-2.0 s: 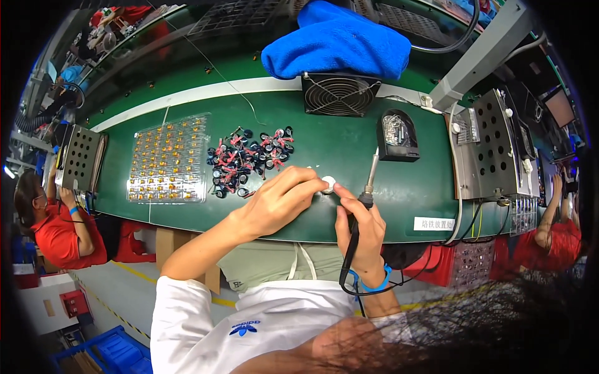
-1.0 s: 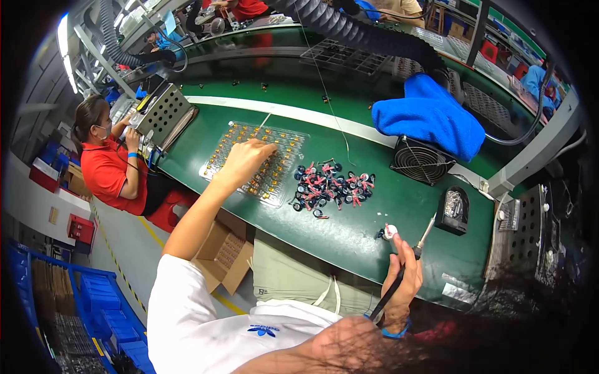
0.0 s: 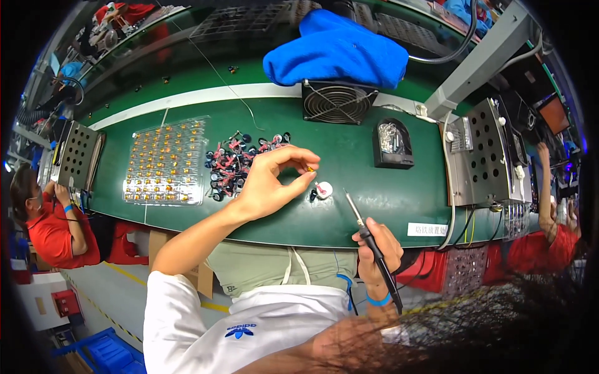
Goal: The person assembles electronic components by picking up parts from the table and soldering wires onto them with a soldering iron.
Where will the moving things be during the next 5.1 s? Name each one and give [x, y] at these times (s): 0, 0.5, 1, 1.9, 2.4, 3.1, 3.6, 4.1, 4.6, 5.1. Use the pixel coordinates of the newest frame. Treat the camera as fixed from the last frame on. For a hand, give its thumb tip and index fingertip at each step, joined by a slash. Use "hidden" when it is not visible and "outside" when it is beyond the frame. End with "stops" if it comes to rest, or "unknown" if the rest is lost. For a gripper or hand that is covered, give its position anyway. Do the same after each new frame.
black-handled soldering iron: [370, 241] [357, 238] [355, 239] [358, 238] [355, 237] [360, 235] [404, 204] [366, 203] [368, 212] [363, 215]
black round component with red wires: [316, 193] [316, 193] [316, 193] [316, 193] [316, 193] [322, 189] [316, 198] [200, 101] [213, 65] [213, 65]
small yellow circuit board: [310, 168] [320, 182] [322, 182] [324, 180] [326, 180] [326, 177] [316, 198] [198, 97] [208, 68] [208, 68]
left hand: [308, 178]/[314, 162] [315, 194]/[323, 175] [314, 196]/[323, 178] [314, 195]/[324, 177] [316, 195]/[326, 179] [316, 191]/[326, 174] [322, 197]/[331, 190] [217, 102]/[217, 90] [224, 148]/[225, 134] [252, 156]/[264, 143]
right hand: [358, 246]/[368, 216] [348, 238]/[358, 221] [345, 238]/[354, 221] [349, 239]/[359, 222] [346, 240]/[356, 223] [352, 239]/[360, 220] [389, 203]/[407, 183] [356, 207]/[370, 180] [352, 211]/[368, 186] [349, 216]/[364, 190]

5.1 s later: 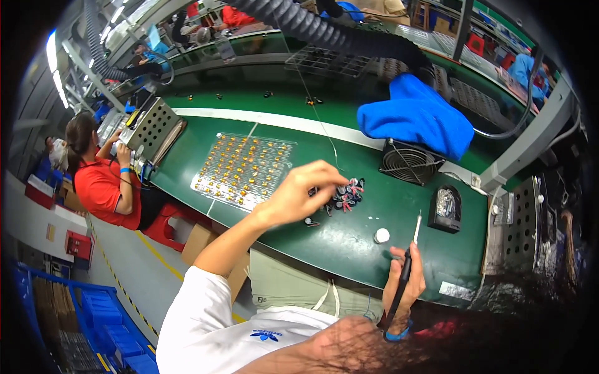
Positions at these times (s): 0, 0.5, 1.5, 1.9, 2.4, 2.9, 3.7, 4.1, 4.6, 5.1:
black-handled soldering iron: [407, 264] [405, 264] [403, 258] [405, 257] [405, 257] [407, 263] [400, 282] [395, 282] stops
black round component with red wires: [343, 186] [370, 239] stops
small yellow circuit board: hidden hidden hidden hidden [261, 161] [328, 187] [379, 233] stops
left hand: [330, 188]/[344, 181] [366, 238]/[375, 239] [255, 169]/[258, 160] [254, 168]/[260, 157] [254, 171]/[260, 159] [320, 191]/[328, 172] [373, 234]/[377, 229] stops
right hand: [395, 262]/[414, 242] [390, 259]/[410, 242] [382, 255]/[395, 235] [383, 258]/[398, 239] [384, 257]/[399, 240] [384, 260]/[400, 246] [390, 281]/[405, 268] [384, 280]/[398, 266] stops

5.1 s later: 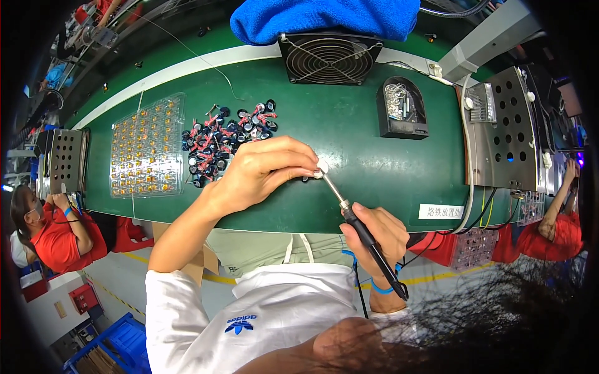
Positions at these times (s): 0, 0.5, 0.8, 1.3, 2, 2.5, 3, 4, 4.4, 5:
black-handled soldering iron: [357, 223] [359, 223] [366, 225] [358, 223] [357, 223] [358, 224] [358, 223] [380, 186] [380, 193] [370, 195]
small yellow circuit board: [316, 169] [318, 167] [317, 165] [313, 163] [312, 164] [311, 164] [311, 163] [148, 51] stops
black round component with red wires: hidden hidden hidden hidden hidden hidden hidden hidden [218, 109] [311, 174]
right hand: [343, 224]/[355, 202] [344, 225]/[359, 203] [347, 229]/[367, 207] [341, 227]/[358, 206] [341, 227]/[357, 205] [342, 227]/[358, 206] [343, 227]/[360, 206] [362, 186]/[380, 157] [359, 194]/[379, 168] [346, 197]/[356, 176]

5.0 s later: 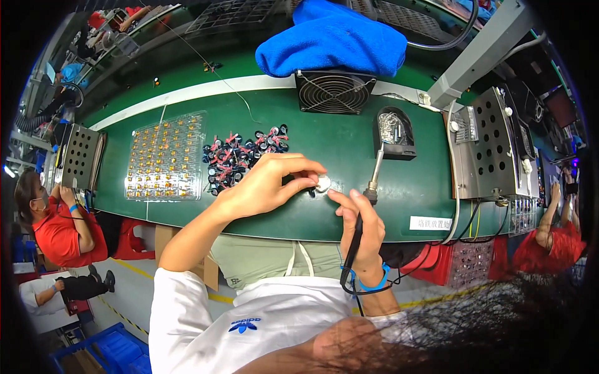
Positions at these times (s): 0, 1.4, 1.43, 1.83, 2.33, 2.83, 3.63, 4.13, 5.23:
black-handled soldering iron: [365, 206] [364, 203] [364, 203] [367, 218] [356, 233] [349, 232] [354, 234] [350, 234] [389, 221]
small yellow circuit board: hidden [181, 194] [181, 193] [258, 186] [314, 175] [313, 176] [313, 178] [314, 178] [318, 182]
left hand: [313, 184]/[322, 172] [184, 198]/[186, 185] [184, 197]/[187, 185] [257, 190]/[262, 183] [311, 183]/[317, 170] [313, 183]/[318, 168] [314, 185]/[320, 170] [312, 186]/[321, 171] [316, 189]/[324, 178]
right hand: [345, 208]/[353, 190] [341, 209]/[345, 188] [342, 208]/[345, 188] [345, 226]/[356, 199] [348, 233]/[359, 217] [340, 232]/[351, 214] [347, 236]/[358, 216] [342, 235]/[353, 216] [365, 221]/[386, 198]

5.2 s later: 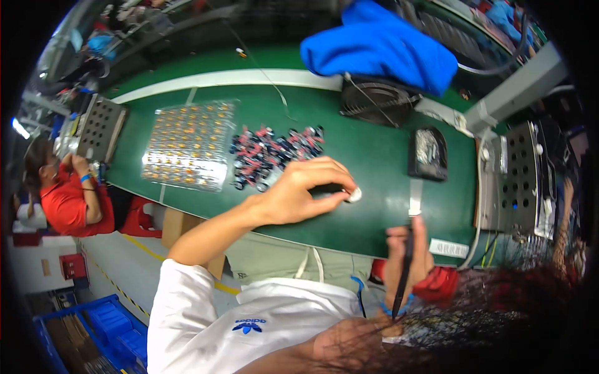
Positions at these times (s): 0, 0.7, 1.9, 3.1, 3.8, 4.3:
black-handled soldering iron: [410, 238] [393, 207] [406, 212] [407, 228] [367, 218] [387, 216]
black round component with red wires: [345, 194] hidden [269, 47] stops
small yellow circuit board: [348, 191] hidden [268, 43] stops
thin silver solder wire: [255, 64] [237, 48] [246, 24] [268, 65] [264, 56] [264, 56]
left hand: [343, 196]/[353, 187] [247, 46]/[245, 37] unknown
right hand: [386, 235]/[410, 215] [376, 210]/[394, 189] [382, 217]/[391, 206] [392, 224]/[399, 210] [350, 214]/[351, 202] [363, 215]/[370, 197]

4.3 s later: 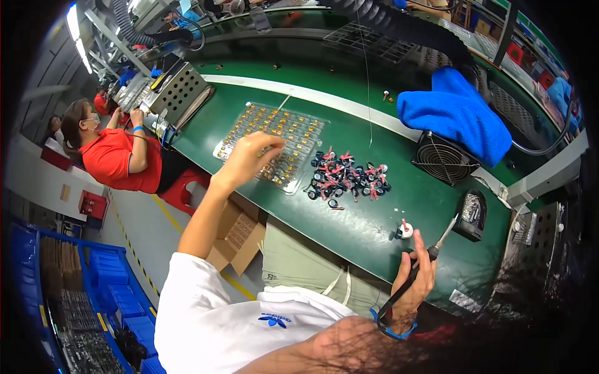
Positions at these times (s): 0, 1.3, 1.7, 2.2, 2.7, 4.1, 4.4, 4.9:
black-handled soldering iron: [426, 260] [430, 274] [417, 284] [408, 279] [412, 281] [419, 281] [456, 266] [428, 258]
black round component with red wires: [400, 232] [400, 232] [400, 232] [400, 232] [400, 232] [401, 232] [399, 234] [347, 88]
small yellow circuit board: hidden [377, 202] [404, 219] [404, 225] [405, 223] [406, 221] [403, 225] [345, 88]
left hand: [278, 151]/[281, 144] [369, 202]/[375, 200] [398, 221]/[404, 214] [395, 227]/[404, 220] [398, 227]/[404, 220] [398, 227]/[410, 214] [397, 230]/[406, 222] [346, 108]/[350, 99]
right hand: [406, 254]/[418, 240] [413, 272]/[427, 255] [410, 281]/[427, 267] [401, 277]/[417, 263] [402, 279]/[420, 266] [410, 283]/[428, 267] [451, 258]/[467, 240] [414, 256]/[437, 239]

